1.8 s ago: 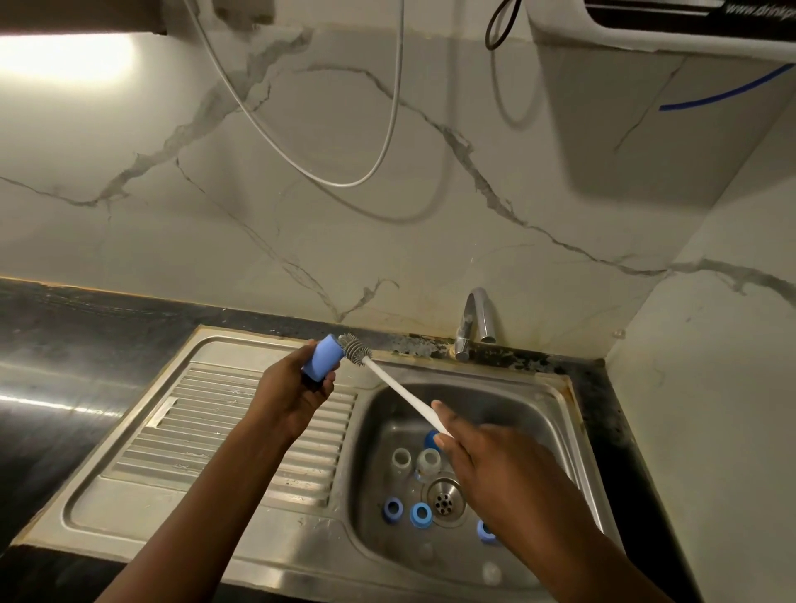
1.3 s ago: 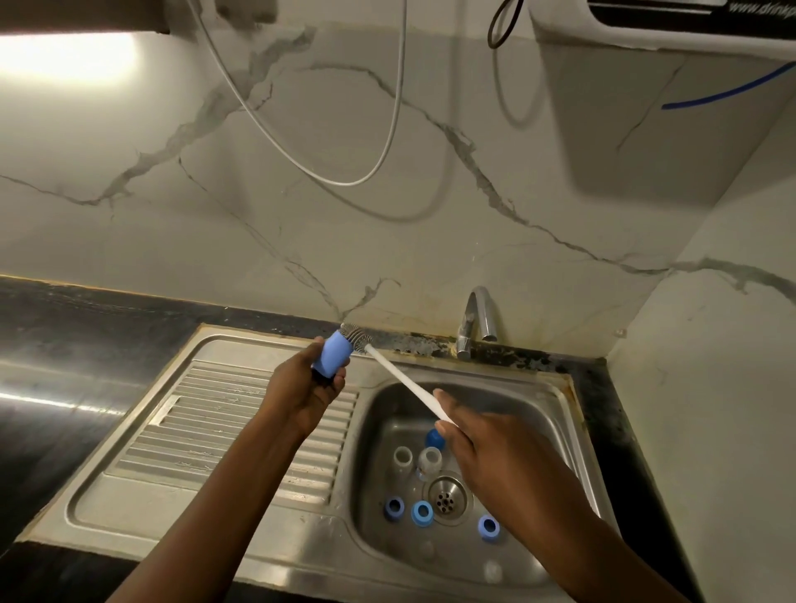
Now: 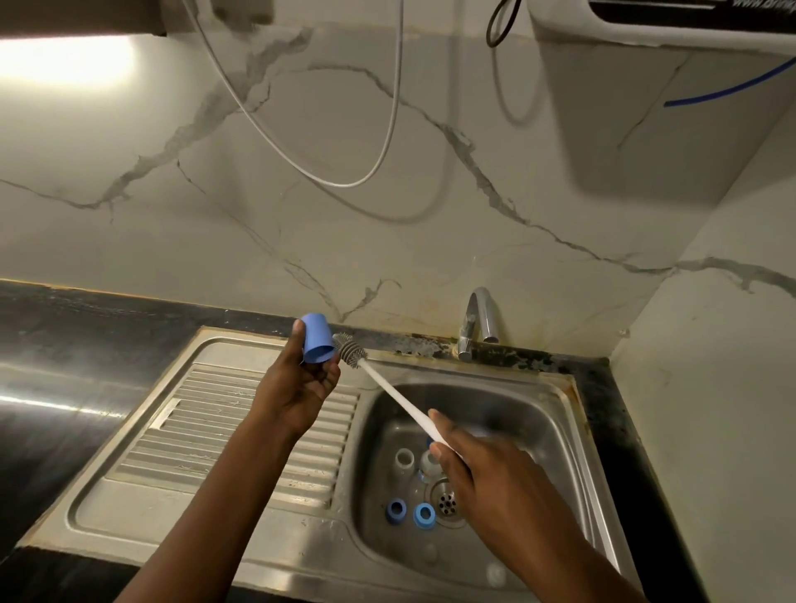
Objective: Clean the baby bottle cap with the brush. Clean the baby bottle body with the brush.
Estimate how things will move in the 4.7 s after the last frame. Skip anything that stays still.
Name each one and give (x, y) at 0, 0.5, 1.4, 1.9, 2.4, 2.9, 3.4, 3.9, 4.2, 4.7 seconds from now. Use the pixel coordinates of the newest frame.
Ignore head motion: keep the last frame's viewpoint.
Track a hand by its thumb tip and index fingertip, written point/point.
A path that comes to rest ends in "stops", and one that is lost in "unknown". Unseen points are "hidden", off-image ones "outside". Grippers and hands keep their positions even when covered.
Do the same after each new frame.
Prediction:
blue baby bottle cap: (317, 337) (350, 348) (368, 370) (403, 403) (409, 426) (407, 433) stops
white bottle brush with grey bristles: (399, 398) (407, 381) (435, 418) (484, 437) (483, 435) (486, 424) (488, 425) (483, 424) (472, 408) (429, 382)
translucent baby bottle body: (404, 464) (404, 464) (404, 464) (404, 464) (404, 464) (404, 464) (404, 453) (405, 441) (402, 407) (364, 353)
left hand: (304, 324)/(325, 339) (335, 337)/(350, 346) (355, 358)/(363, 369) (402, 386)/(388, 374) (410, 422)/(413, 419) (406, 431)/(407, 424) (416, 462)/(411, 428) (415, 453)/(407, 432) (409, 411)/(394, 390) (354, 342)/(363, 338)
right hand: (440, 437)/(430, 393) (435, 423)/(433, 383) (467, 452)/(462, 413) (512, 475)/(505, 442) (508, 467)/(505, 442) (512, 453)/(509, 434) (512, 456)/(510, 429) (509, 459)/(504, 430) (501, 446)/(492, 415) (462, 424)/(453, 384)

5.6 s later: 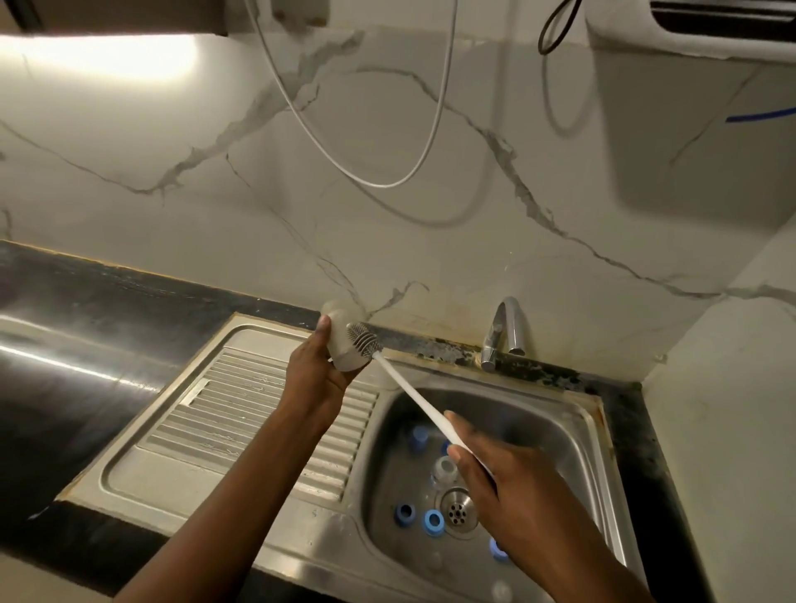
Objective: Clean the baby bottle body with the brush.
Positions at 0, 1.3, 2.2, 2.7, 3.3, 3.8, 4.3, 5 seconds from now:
white bottle brush with grey bristles: (419, 399) (416, 390) (420, 391) (414, 362) (426, 366) (419, 378) (425, 360) (433, 369)
translucent baby bottle body: (345, 337) (333, 324) (350, 326) (366, 339) (376, 339) (361, 336) (376, 338) (373, 334)
left hand: (329, 321)/(343, 324) (316, 309)/(333, 310) (341, 318)/(351, 321) (353, 333)/(361, 337) (361, 334)/(375, 340) (356, 322)/(368, 325) (369, 330)/(383, 332) (359, 333)/(369, 337)
right hand: (457, 449)/(445, 404) (448, 433)/(442, 393) (456, 435)/(447, 391) (438, 400)/(440, 364) (455, 409)/(453, 374) (448, 422)/(447, 381) (454, 400)/(452, 367) (459, 416)/(457, 379)

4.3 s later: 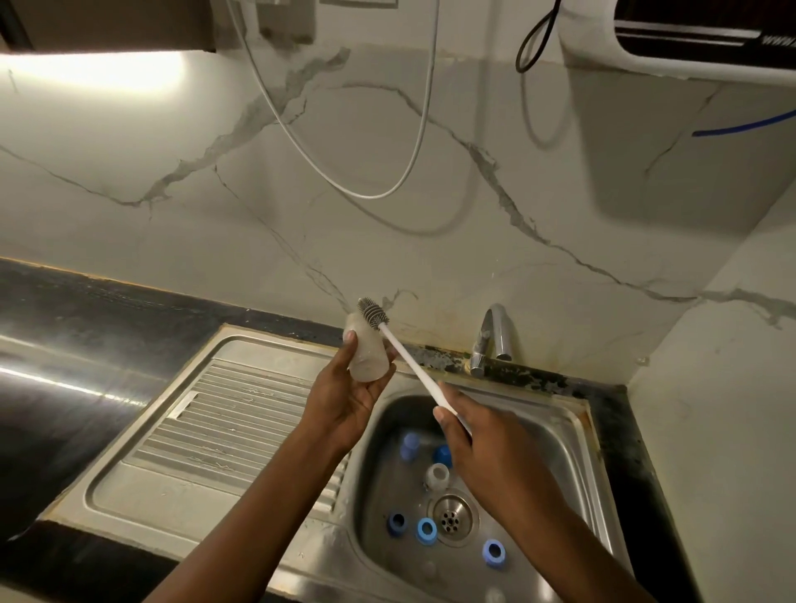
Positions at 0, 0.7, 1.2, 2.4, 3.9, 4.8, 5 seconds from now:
white bottle brush with grey bristles: (414, 367) (421, 376) (407, 381) (421, 401) (415, 367) (405, 358) (405, 371)
translucent baby bottle body: (366, 347) (363, 342) (346, 341) (337, 336) (356, 341) stops
left hand: (358, 339)/(373, 340) (348, 341)/(359, 346) (339, 333)/(352, 342) (328, 331)/(335, 338) (346, 332)/(356, 338) (339, 329)/(354, 337) (346, 333)/(356, 340)
right hand: (443, 406)/(441, 374) (447, 422)/(446, 385) (436, 423)/(436, 384) (457, 444)/(449, 403) (443, 413)/(443, 374) (429, 398)/(433, 362) (431, 411)/(434, 372)

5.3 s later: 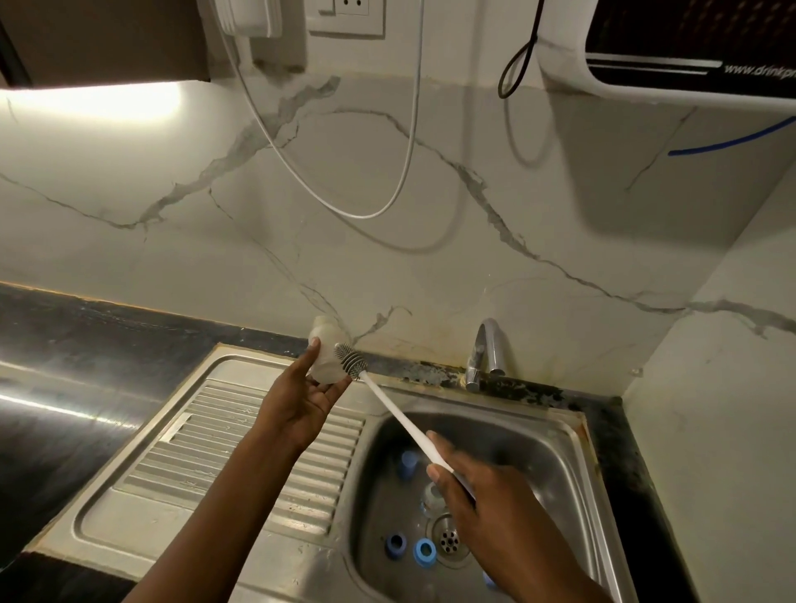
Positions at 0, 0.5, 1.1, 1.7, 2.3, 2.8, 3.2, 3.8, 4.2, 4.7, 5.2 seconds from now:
white bottle brush with grey bristles: (402, 418) (405, 374) (397, 418) (413, 371) (406, 411) (404, 387) (405, 397) (397, 397) (406, 381) (420, 394) (403, 400)
translucent baby bottle body: (330, 349) (353, 360) (337, 354) (363, 361) (336, 354) (343, 357) (345, 353) (330, 349) (354, 354) (349, 349) (335, 345)
left hand: (321, 344)/(334, 349) (343, 354)/(361, 358) (331, 346)/(346, 348) (348, 358)/(372, 363) (326, 352)/(342, 353) (345, 351)/(344, 349) (338, 345)/(348, 348) (321, 338)/(337, 343) (344, 347)/(363, 352) (338, 339)/(358, 344) (327, 331)/(350, 336)
right hand: (435, 462)/(432, 418) (430, 409)/(432, 376) (426, 470)/(424, 425) (438, 406)/(436, 375) (437, 457)/(429, 416) (434, 439)/(430, 401) (427, 448)/(425, 406) (428, 446)/(428, 405) (428, 422)/(429, 388) (448, 437)/(446, 402) (438, 451)/(436, 408)

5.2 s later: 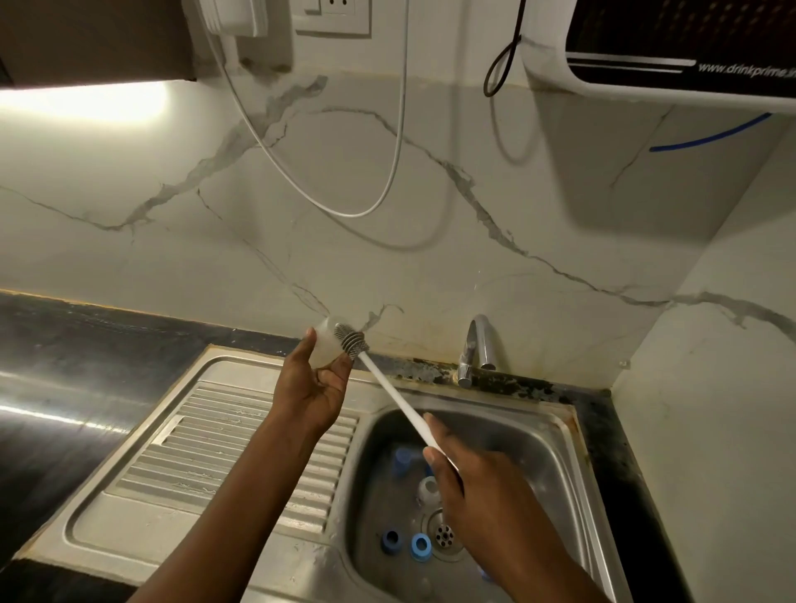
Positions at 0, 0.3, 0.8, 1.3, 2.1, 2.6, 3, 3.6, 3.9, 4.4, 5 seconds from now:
white bottle brush with grey bristles: (396, 395) (406, 375) (408, 391) (393, 402) (419, 387) (436, 401) (425, 388) (421, 384) (421, 387) (415, 409) (414, 406)
translucent baby bottle body: (327, 343) (355, 349) (340, 347) (327, 341) (366, 382) (350, 364) (348, 356) (346, 357) (351, 365) (325, 346) (335, 358)
left hand: (319, 329)/(342, 333) (345, 337)/(366, 342) (332, 337)/(353, 341) (320, 327)/(341, 333) (383, 382)/(373, 369) (361, 359)/(353, 349) (370, 370)/(346, 337) (357, 380)/(338, 343) (360, 390)/(341, 354) (347, 358)/(317, 336) (322, 347)/(335, 356)
right hand: (430, 444)/(428, 403) (431, 422)/(433, 385) (442, 438)/(439, 400) (428, 450)/(423, 409) (449, 428)/(447, 386) (472, 440)/(468, 400) (457, 427)/(456, 392) (452, 417)/(453, 384) (451, 417)/(449, 386) (444, 441)/(438, 412) (441, 440)/(436, 409)

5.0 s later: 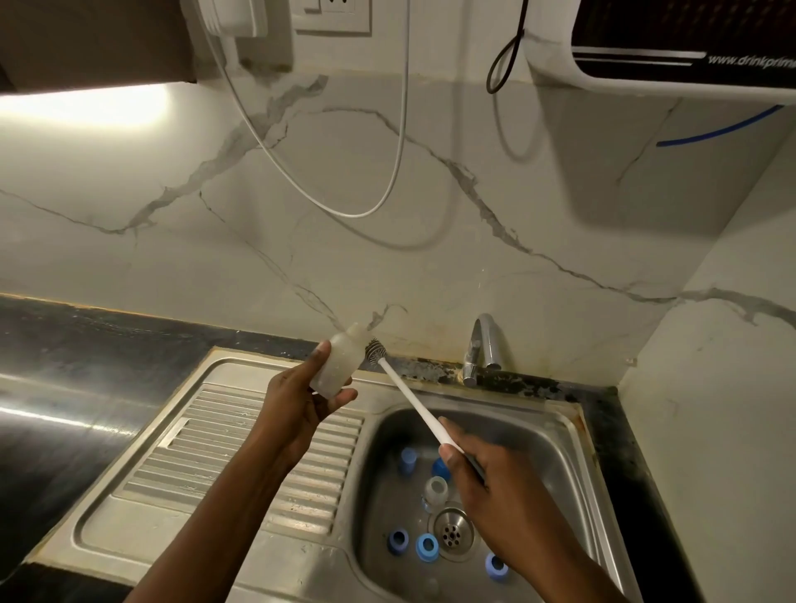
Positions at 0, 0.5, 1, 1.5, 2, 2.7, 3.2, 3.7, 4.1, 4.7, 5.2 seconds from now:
white bottle brush with grey bristles: (419, 408) (418, 405) (417, 403) (425, 412) (406, 416) (401, 433) (411, 406) (404, 416) (410, 421) (413, 413) (392, 438)
translucent baby bottle body: (340, 361) (335, 355) (335, 371) (311, 356) (329, 365) (345, 378) (350, 371) (351, 367) (354, 381) (357, 377) (325, 371)
left hand: (326, 349)/(339, 358) (318, 342)/(332, 353) (324, 355)/(354, 380) (304, 326)/(310, 346) (331, 330)/(334, 343) (346, 341)/(349, 358) (349, 338)/(347, 359) (343, 331)/(350, 351) (352, 341)/(351, 361) (353, 344)/(352, 363) (321, 330)/(329, 348)
right hand: (447, 442)/(442, 411) (450, 444)/(443, 411) (448, 444)/(440, 412) (462, 452)/(455, 412) (452, 453)/(439, 408) (427, 466)/(414, 430) (445, 429)/(437, 397) (435, 450)/(423, 425) (443, 449)/(432, 422) (449, 446)/(437, 402) (433, 476)/(415, 440)

